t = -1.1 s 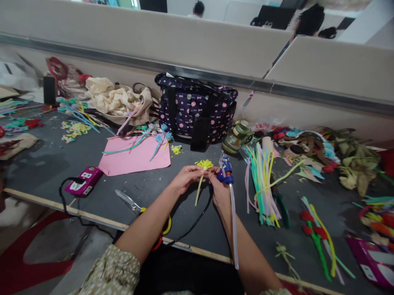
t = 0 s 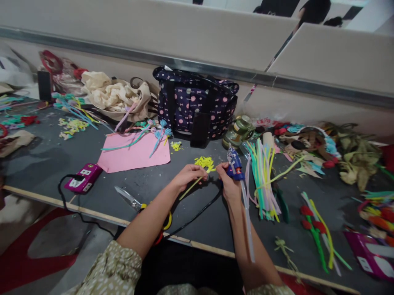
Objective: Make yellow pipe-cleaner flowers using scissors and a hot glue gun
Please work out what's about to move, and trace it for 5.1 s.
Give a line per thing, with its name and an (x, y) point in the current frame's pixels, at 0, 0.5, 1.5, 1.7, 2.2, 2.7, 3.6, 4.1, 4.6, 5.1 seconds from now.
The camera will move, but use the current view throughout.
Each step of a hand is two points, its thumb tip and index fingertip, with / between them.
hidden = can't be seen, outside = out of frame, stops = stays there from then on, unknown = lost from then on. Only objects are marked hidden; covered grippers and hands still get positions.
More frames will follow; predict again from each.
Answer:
blue hot glue gun: (235, 166) (233, 167) (231, 167) (231, 167) (239, 169) (231, 170) (214, 174) stops
yellow pipe-cleaner flower with stem: (193, 185) (192, 185) (191, 185) (192, 185) (198, 178) (196, 170) stops
left hand: (208, 174)/(207, 176) (208, 175)/(208, 177) (206, 175)/(208, 177) (207, 175)/(208, 177) (205, 167)/(205, 168) (199, 161)/(201, 163) (197, 159)/(198, 160) stops
right hand: (219, 167)/(222, 167) (217, 168)/(222, 167) (216, 169)/(219, 169) (215, 168)/(220, 169) (225, 166)/(223, 168) (218, 170)/(215, 171) (203, 177)/(203, 177) (202, 177)/(203, 174) (203, 177)/(204, 176) (203, 176)/(204, 179)

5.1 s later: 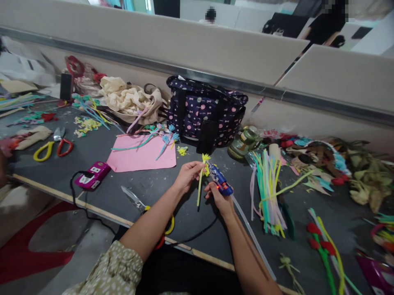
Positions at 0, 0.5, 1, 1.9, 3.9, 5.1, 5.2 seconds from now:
blue hot glue gun: (221, 181) (221, 181) (220, 182) (219, 182) (229, 173) (218, 169) (218, 169)
right hand: (209, 182)/(209, 185) (209, 182)/(209, 186) (209, 183)/(209, 187) (207, 184)/(209, 187) (219, 177)/(220, 177) (210, 174)/(216, 173) (210, 174)/(216, 173)

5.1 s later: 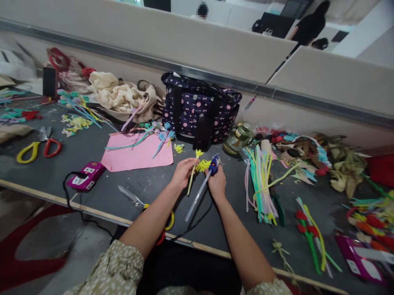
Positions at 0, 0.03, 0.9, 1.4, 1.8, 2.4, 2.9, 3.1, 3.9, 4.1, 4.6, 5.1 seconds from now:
blue hot glue gun: (214, 166) (214, 166) (223, 167) (223, 167) (223, 167) (233, 167) (237, 168) (236, 168) (232, 170) (232, 170) (232, 169) (236, 170)
yellow pipe-cleaner flower with stem: (193, 172) (193, 172) (196, 174) (196, 176) (195, 180) (193, 182) (195, 185) (195, 186) (194, 186) (194, 186) (194, 186) (197, 185)
left hand: (199, 160)/(199, 161) (199, 160)/(199, 161) (200, 162)/(201, 163) (201, 164)/(202, 165) (205, 167)/(205, 168) (206, 169)/(205, 171) (209, 173)/(208, 175) stops
right hand: (206, 170)/(212, 169) (207, 170)/(212, 169) (211, 168)/(214, 169) (210, 168)/(211, 170) (212, 169)/(214, 167) (219, 167)/(220, 168) (220, 166)/(223, 168) (220, 167)/(221, 170) (219, 168)/(221, 171) (219, 168)/(221, 171) (219, 168)/(221, 171) (222, 167)/(223, 169)

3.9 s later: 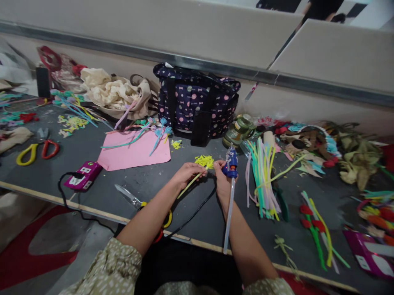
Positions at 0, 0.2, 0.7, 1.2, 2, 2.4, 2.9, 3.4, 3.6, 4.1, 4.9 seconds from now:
blue hot glue gun: (231, 165) (231, 165) (230, 164) (234, 165) (236, 166) (232, 167) (228, 170) (225, 170) (218, 172) (213, 170) (213, 171)
yellow pipe-cleaner flower with stem: (191, 183) (191, 183) (191, 183) (194, 181) (196, 170) (194, 167) (193, 165) (191, 168) (190, 169) (193, 171) (193, 171)
left hand: (207, 170)/(206, 172) (207, 170)/(206, 173) (206, 170)/(206, 172) (207, 169)/(207, 171) (202, 160)/(202, 163) (199, 158)/(198, 160) (199, 159)/(198, 160) (196, 156)/(196, 158) stops
right hand: (217, 164)/(219, 166) (217, 164)/(219, 166) (216, 164)/(219, 167) (219, 163)/(221, 165) (221, 164)/(221, 166) (220, 165)/(217, 166) (216, 169)/(213, 169) (214, 169)/(212, 171) (207, 174)/(206, 171) (202, 174)/(201, 174) (201, 173)/(200, 175)

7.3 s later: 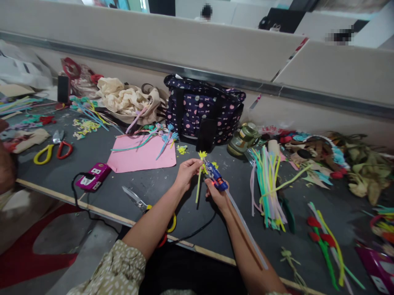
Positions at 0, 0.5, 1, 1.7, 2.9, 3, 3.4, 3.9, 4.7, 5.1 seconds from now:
blue hot glue gun: (215, 177) (222, 173) (216, 169) (218, 169) (230, 171) (230, 171) (232, 170) (213, 170) (228, 169) (231, 169)
right hand: (205, 181)/(207, 184) (211, 176)/(211, 178) (210, 174)/(212, 170) (210, 173)/(213, 172) (218, 172)/(222, 171) (219, 172)/(223, 171) (218, 172)/(223, 171) (213, 178)/(215, 172) (214, 172)/(218, 171) (217, 172)/(221, 172)

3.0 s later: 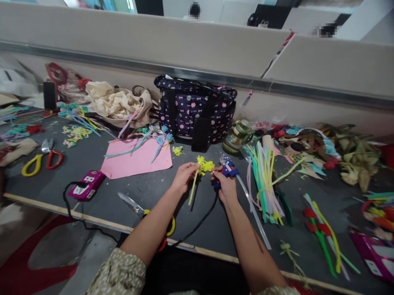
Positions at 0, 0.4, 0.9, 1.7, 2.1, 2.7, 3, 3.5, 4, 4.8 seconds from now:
blue hot glue gun: (227, 170) (228, 169) (210, 169) (223, 168) (227, 168) (234, 167) stops
yellow pipe-cleaner flower with stem: (195, 180) (196, 180) (193, 177) (196, 183) (196, 183) (193, 189) stops
left hand: (201, 166)/(199, 167) (201, 166)/(200, 168) (197, 163)/(196, 165) (203, 168)/(201, 169) (203, 168)/(202, 170) (206, 175)/(205, 177) stops

